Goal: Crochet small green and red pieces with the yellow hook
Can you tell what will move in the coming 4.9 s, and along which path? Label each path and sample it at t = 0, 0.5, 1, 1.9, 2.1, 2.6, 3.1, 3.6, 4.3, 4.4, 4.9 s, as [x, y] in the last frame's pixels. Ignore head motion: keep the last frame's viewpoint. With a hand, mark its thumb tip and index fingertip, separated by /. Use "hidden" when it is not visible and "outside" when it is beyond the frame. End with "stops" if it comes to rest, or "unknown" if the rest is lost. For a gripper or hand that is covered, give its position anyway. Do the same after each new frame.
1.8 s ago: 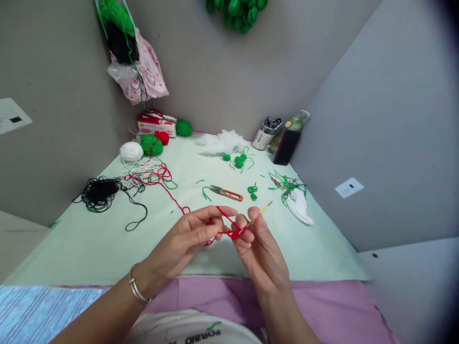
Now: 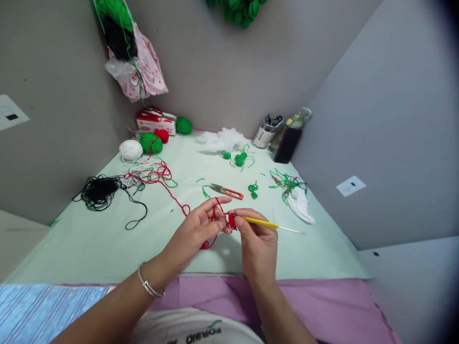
yellow crochet hook: [260, 223] [261, 226] [259, 223] [254, 222] [252, 220] [255, 219] [261, 222] [257, 220] [244, 228] [247, 229] [253, 216]
small red crochet piece with its yarn: [232, 221] [229, 221] [228, 222] [229, 224] [230, 225] [232, 219] [231, 214] [223, 209] [216, 208] [216, 210] [213, 215]
left hand: [231, 220]/[233, 199] [232, 222]/[234, 200] [232, 225]/[236, 201] [231, 222]/[231, 201] [230, 223]/[232, 203] [225, 214]/[229, 201] [221, 206]/[222, 189] [220, 201]/[208, 177] [216, 205]/[209, 186] [215, 207]/[209, 186] [216, 211]/[211, 183]
right hand: [233, 217]/[233, 215] [232, 219]/[232, 215] [234, 217]/[235, 214] [230, 218]/[234, 217] [234, 218]/[237, 216] [235, 216]/[239, 214] [231, 213]/[237, 213] [225, 209]/[231, 209] [219, 210]/[222, 210] [223, 212]/[221, 209] [226, 212]/[220, 208]

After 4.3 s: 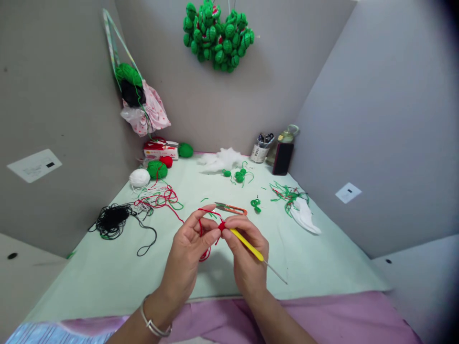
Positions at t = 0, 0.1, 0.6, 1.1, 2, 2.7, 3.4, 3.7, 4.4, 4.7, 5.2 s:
yellow crochet hook: [247, 245] [250, 245] [254, 233] [255, 232] [259, 272] [267, 241] [260, 233] [262, 232] [264, 240] stops
small red crochet piece with its yarn: [222, 227] [221, 230] [220, 235] [225, 239] [223, 237] [224, 237] [228, 240] [229, 236] stops
left hand: [221, 225]/[214, 208] [221, 227]/[214, 208] [221, 230]/[215, 204] [226, 235]/[219, 207] [226, 234]/[219, 211] [226, 234]/[222, 213] [223, 233]/[215, 206] [222, 230]/[214, 208] [220, 230]/[219, 214] [217, 234]/[214, 220] [210, 219]/[215, 215]
right hand: [224, 230]/[227, 229] [228, 231]/[226, 228] [230, 231]/[225, 228] [235, 231]/[228, 230] [236, 248]/[223, 244] [243, 236]/[235, 237] [240, 232]/[231, 234] [243, 229]/[235, 231] [239, 233]/[232, 232] stops

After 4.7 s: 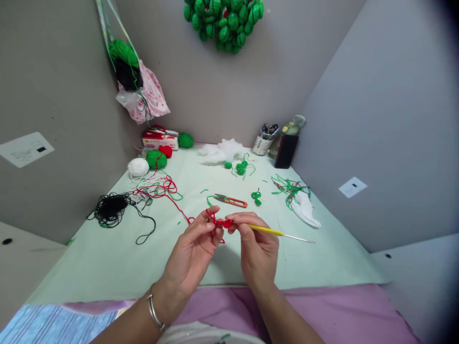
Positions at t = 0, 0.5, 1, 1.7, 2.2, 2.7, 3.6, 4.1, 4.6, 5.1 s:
yellow crochet hook: [266, 230] [266, 233] [266, 233] [247, 264] [272, 233] [256, 253] [260, 226] [269, 228] [271, 233] [267, 234]
small red crochet piece with its yarn: [227, 224] [228, 225] [229, 224] [222, 224] [217, 228] [225, 233] [223, 232] [220, 233] [218, 233] [222, 235]
left hand: [216, 225]/[213, 211] [209, 210]/[215, 206] [219, 219]/[215, 208] [224, 223]/[214, 200] [219, 222]/[217, 205] [225, 228]/[219, 205] [226, 227]/[220, 204] [224, 226]/[223, 211] [222, 225]/[220, 220] [225, 227]/[215, 199]
right hand: [240, 222]/[235, 222] [241, 224]/[233, 224] [241, 223]/[234, 223] [229, 237]/[220, 227] [247, 227]/[240, 227] [231, 235]/[222, 228] [240, 223]/[233, 220] [244, 222]/[236, 221] [247, 227]/[238, 228] [240, 229]/[230, 230]

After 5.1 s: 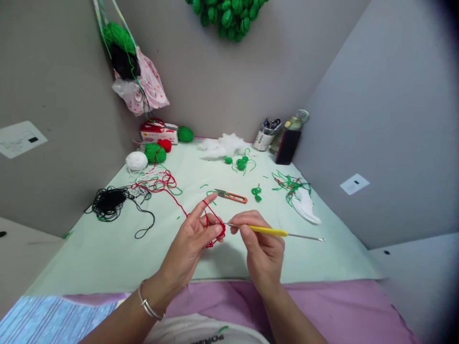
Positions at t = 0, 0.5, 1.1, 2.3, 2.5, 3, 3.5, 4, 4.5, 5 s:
yellow crochet hook: [268, 230] [265, 234] [242, 270] [260, 265] [257, 267] [267, 231] [271, 224] [264, 230] [272, 219] [278, 232]
left hand: [225, 222]/[215, 194] [230, 225]/[218, 194] [226, 223]/[219, 198] [225, 223]/[218, 200] [227, 224]/[226, 206] [232, 223]/[229, 204] [228, 221]/[226, 204] [229, 221]/[224, 200] [227, 223]/[227, 202] [226, 222]/[227, 204]
right hand: [241, 225]/[230, 225] [239, 225]/[231, 223] [232, 242]/[218, 232] [235, 240]/[222, 233] [233, 238]/[222, 231] [238, 228]/[228, 224] [247, 221]/[239, 220] [243, 224]/[232, 222] [253, 220]/[240, 224] [248, 226]/[236, 226]

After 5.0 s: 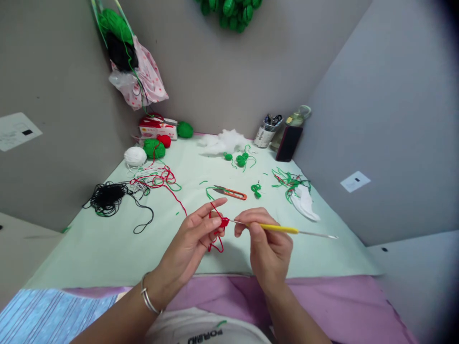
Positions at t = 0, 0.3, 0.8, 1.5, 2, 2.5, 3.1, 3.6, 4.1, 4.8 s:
yellow crochet hook: [278, 228] [262, 242] [264, 222] [265, 251] [239, 261] [262, 243] [273, 238] [272, 218] [272, 244] [277, 225]
right hand: [248, 223]/[236, 223] [235, 227]/[223, 220] [243, 218]/[233, 218] [239, 224]/[230, 219] [234, 235]/[221, 227] [236, 227]/[226, 221] [245, 225]/[235, 219] [250, 217]/[238, 218] [244, 228]/[232, 224] [253, 219]/[243, 218]

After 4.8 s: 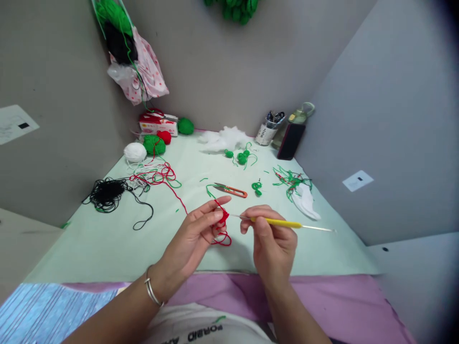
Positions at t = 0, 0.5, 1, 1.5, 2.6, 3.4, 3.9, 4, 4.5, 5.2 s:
yellow crochet hook: [278, 223] [276, 232] [269, 216] [278, 237] [276, 247] [268, 249] [240, 266] [262, 255] [266, 224] [265, 214]
left hand: [226, 213]/[229, 199] [227, 212]/[231, 203] [232, 218]/[230, 200] [229, 219]/[228, 204] [226, 218]/[227, 204] [224, 218]/[223, 200] [228, 217]/[227, 198] [226, 216]/[228, 199] [228, 219]/[230, 200] [226, 224]/[232, 203]
right hand: [254, 217]/[243, 216] [247, 221]/[237, 216] [251, 213]/[241, 213] [248, 226]/[237, 223] [245, 232]/[234, 229] [239, 231]/[226, 231] [231, 234]/[220, 225] [237, 231]/[227, 224] [242, 218]/[230, 219] [254, 210]/[246, 216]

